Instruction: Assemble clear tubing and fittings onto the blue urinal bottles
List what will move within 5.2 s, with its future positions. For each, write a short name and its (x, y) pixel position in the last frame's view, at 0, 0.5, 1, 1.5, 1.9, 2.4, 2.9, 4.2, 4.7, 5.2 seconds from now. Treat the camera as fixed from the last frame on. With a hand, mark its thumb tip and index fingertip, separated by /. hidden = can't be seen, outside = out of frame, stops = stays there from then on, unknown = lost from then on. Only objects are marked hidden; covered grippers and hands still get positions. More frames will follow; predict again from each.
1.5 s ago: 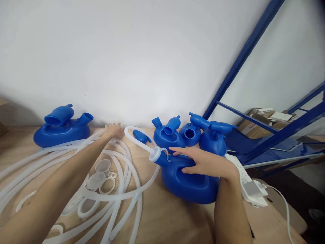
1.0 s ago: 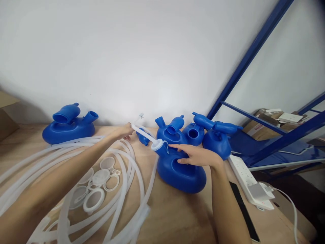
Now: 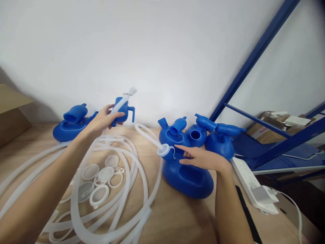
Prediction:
blue urinal bottle: (187, 176) (179, 179) stops
blue funnel attachment with handle: (121, 110) (164, 140) (194, 127) (188, 128) (164, 150) (139, 150) (141, 147) (138, 135) stops
clear corrugated tube with metal clip: (109, 237) (110, 243) outside outside outside outside (131, 227) (134, 226) stops
left hand: (126, 114)/(118, 105) (153, 147)/(161, 125) (128, 121)/(137, 115) (123, 123)/(132, 116) (110, 154)/(128, 138) (103, 158)/(102, 163) (120, 151)/(119, 162) (111, 136)/(108, 155) (117, 139)/(114, 157) (119, 141)/(101, 159)
right hand: (180, 162)/(174, 145) (169, 140)/(172, 123) (204, 127)/(211, 113) (195, 128)/(202, 115) (177, 149)/(184, 131) (154, 149)/(160, 132) (151, 153)/(154, 137) (148, 144)/(158, 130) (148, 146)/(157, 131) (148, 151)/(151, 147)

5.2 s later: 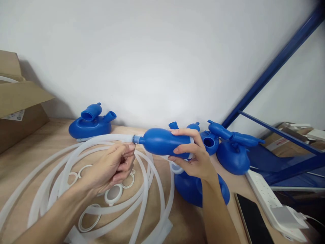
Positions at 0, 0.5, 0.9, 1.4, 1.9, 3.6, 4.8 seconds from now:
blue funnel attachment with handle: (165, 142) (160, 141) (142, 147) (114, 123) (125, 135) (149, 181) (140, 184)
clear corrugated tube with metal clip: (152, 234) (148, 238) (116, 241) (103, 243) (103, 241) (111, 239) (106, 242)
clear cap with tether: hidden hidden (120, 160) (123, 162) (145, 154) hidden (160, 184)
left hand: (140, 144)/(120, 161) (132, 138)/(119, 155) (135, 157)/(135, 131) (113, 134)/(104, 114) (123, 145)/(119, 124) (147, 192)/(153, 164) (140, 189)/(150, 174)
right hand: (168, 156)/(174, 154) (163, 153)/(167, 146) (143, 161)/(157, 134) (131, 170)/(129, 166) (164, 139)/(157, 143) unknown

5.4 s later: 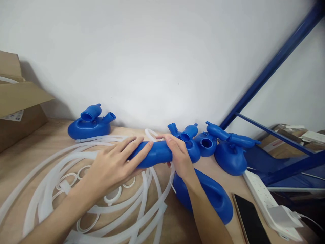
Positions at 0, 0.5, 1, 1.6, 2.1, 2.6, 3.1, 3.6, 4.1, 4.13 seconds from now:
blue funnel attachment with handle: (151, 154) (146, 166) (133, 138) (130, 136) (132, 138) (130, 140) (132, 144) (133, 138) (190, 142) (192, 142)
clear corrugated tube with metal clip: (112, 237) (115, 237) (109, 235) (107, 236) (105, 237) (109, 235) (111, 234) (115, 236) (148, 233) (148, 233)
clear cap with tether: (171, 150) (168, 162) (151, 126) (147, 121) (149, 124) (151, 125) (155, 134) (151, 125) (206, 133) (209, 132)
left hand: (145, 162)/(149, 143) (144, 181)/(152, 156) (142, 153)/(134, 128) (138, 149)/(131, 127) (141, 151)/(132, 128) (139, 152)/(129, 125) (134, 152)/(130, 126) (139, 154)/(131, 122) (181, 147)/(178, 138) (185, 151)/(181, 137)
right hand: (164, 135)/(153, 137) (161, 158)/(149, 141) (152, 144)/(158, 128) (155, 142)/(157, 138) (155, 144)/(158, 136) (152, 145)/(154, 141) (149, 148)/(150, 145) (164, 145)/(157, 140) unknown

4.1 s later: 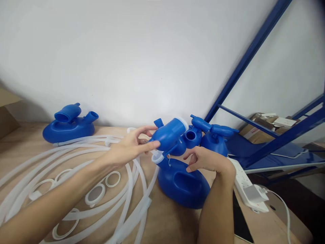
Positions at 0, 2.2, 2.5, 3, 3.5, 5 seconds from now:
blue urinal bottle: (183, 183) (170, 114) (154, 121) (141, 127) (140, 129) (137, 127)
blue funnel attachment with handle: (168, 134) (203, 100) (180, 101) (152, 116) (153, 118) (147, 114)
clear corrugated tube with metal clip: (119, 227) (47, 168) (21, 138) (111, 124) (118, 118) (111, 131)
clear cap with tether: (183, 123) hidden hidden hidden (158, 125) (153, 119)
left hand: (160, 143)/(159, 130) (112, 180)/(119, 156) (143, 170)/(140, 133) (133, 127)/(122, 125) unknown
right hand: (185, 169)/(182, 161) (182, 116)/(191, 107) (160, 121)/(169, 111) (139, 134)/(143, 120) (138, 143)/(137, 132) (164, 145)/(165, 146)

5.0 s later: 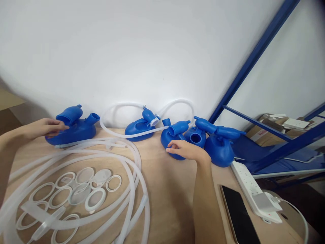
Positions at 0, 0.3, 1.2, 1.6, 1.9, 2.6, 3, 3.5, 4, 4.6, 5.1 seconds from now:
blue urinal bottle: (72, 133) (73, 133) (102, 155) (157, 170) (155, 171) stops
blue funnel attachment with handle: (70, 115) (70, 115) (98, 127) (161, 152) (155, 152) stops
large white plastic ring: (95, 199) (95, 199) (95, 199) (95, 199) (95, 199) (95, 199) (95, 199) (99, 194) (102, 190) (105, 184) (126, 154)
small white plastic ring: (95, 199) (95, 199) (95, 199) (95, 199) (95, 199) hidden hidden hidden (101, 189) (104, 182) (119, 154)
clear cap with tether: (102, 178) (102, 178) (102, 178) (102, 178) (102, 178) (102, 178) (104, 174) (107, 171) (108, 169) (116, 167) (111, 188)
left hand: (71, 119)/(61, 128) (75, 121)/(63, 121) (109, 132)/(115, 129) (158, 149)/(165, 148) (151, 154)/(158, 143) (103, 196)/(114, 192) (114, 177)/(114, 186) unknown
right hand: (167, 148)/(168, 149) (165, 152)/(164, 147) (168, 166)/(167, 122) (173, 171)/(161, 137) (165, 165)/(158, 144) (173, 158)/(152, 141) (173, 156)/(153, 142) (172, 156)/(152, 142) (171, 156)/(152, 141) stops

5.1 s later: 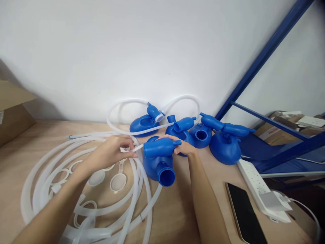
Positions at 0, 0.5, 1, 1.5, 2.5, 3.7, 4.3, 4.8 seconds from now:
blue funnel attachment with handle: (160, 147) (161, 148) (161, 148) (157, 147) (154, 142) (160, 138) (160, 141) (162, 141)
large white plastic ring: (133, 149) (144, 146) (144, 145) (140, 143) (140, 136) (149, 128) (148, 133) (153, 133)
small white plastic ring: (126, 149) (138, 148) (139, 146) (136, 143) (149, 174) (146, 164) (139, 157) (138, 149)
left hand: (139, 153)/(131, 154) (153, 157)/(141, 148) (151, 156)/(142, 144) (146, 148)/(139, 142) (144, 168)/(151, 153) (151, 169)/(149, 158) (148, 160)/(144, 154) (149, 149)/(146, 141)
right hand: (175, 154)/(157, 138) (172, 156)/(158, 139) (165, 152)/(160, 139) (161, 151)/(157, 142) (150, 149)/(157, 137) (158, 144)/(165, 137) (159, 145)/(164, 141) (159, 148)/(168, 143)

